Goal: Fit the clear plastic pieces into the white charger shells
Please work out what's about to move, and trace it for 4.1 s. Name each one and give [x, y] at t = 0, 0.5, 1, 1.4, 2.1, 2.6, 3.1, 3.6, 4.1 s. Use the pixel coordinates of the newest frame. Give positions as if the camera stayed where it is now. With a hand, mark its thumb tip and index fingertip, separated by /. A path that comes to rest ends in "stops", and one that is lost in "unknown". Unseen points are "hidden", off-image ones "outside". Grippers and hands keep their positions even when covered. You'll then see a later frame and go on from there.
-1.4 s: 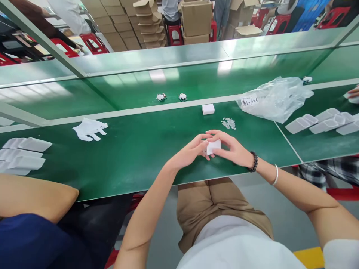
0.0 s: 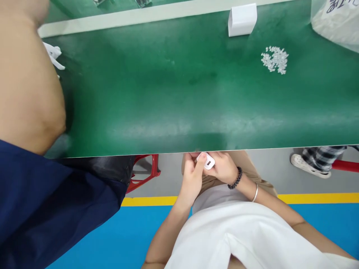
white charger shell: [206, 161] [207, 161] [207, 168] [235, 190] outside outside stops
white charger shell: [242, 20] [242, 20] [242, 20] [242, 20] [242, 20] [212, 102] [209, 111] [207, 113] [212, 115]
left hand: [204, 153]/[202, 153] [205, 155]/[201, 153] [203, 161]/[199, 159] [206, 170]/[215, 157] [190, 139]/[192, 137] [221, 102]/[213, 80] [213, 123]/[220, 109] [215, 115]/[211, 100] [216, 114]/[209, 103]
right hand: [198, 164]/[201, 157] [199, 162]/[199, 155] [198, 173]/[195, 154] [226, 173]/[214, 143] [235, 0]/outside [237, 111]/[221, 80] [285, 45]/[283, 50] [283, 44]/[279, 52] [224, 95]/[222, 104]

